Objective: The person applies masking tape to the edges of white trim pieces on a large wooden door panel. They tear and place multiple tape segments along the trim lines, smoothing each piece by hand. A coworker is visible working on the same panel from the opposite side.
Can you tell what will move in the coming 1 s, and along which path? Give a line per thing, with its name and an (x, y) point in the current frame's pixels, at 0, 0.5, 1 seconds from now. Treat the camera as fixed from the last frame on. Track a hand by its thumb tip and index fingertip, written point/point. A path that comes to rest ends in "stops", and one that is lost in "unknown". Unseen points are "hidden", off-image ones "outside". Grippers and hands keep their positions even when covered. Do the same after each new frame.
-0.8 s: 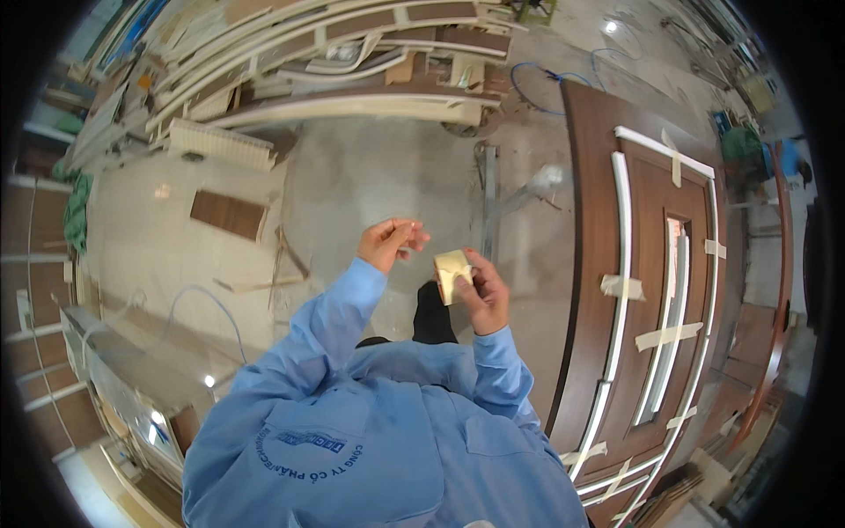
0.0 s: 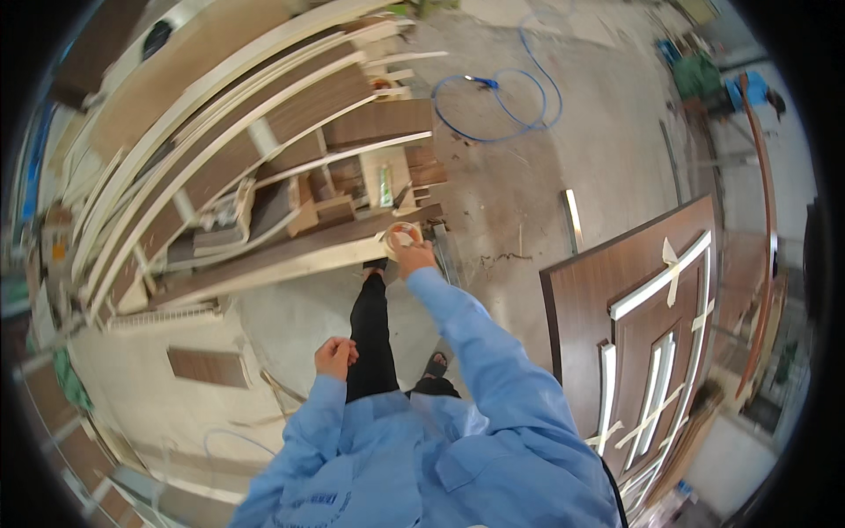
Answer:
roll of masking tape: (401, 239) (389, 206) hidden
left hand: (343, 342)/(349, 345) (337, 245)/(342, 245) (519, 274)/(510, 275)
right hand: (400, 264)/(390, 233) (379, 228)/(380, 220) (498, 370)/(499, 346)

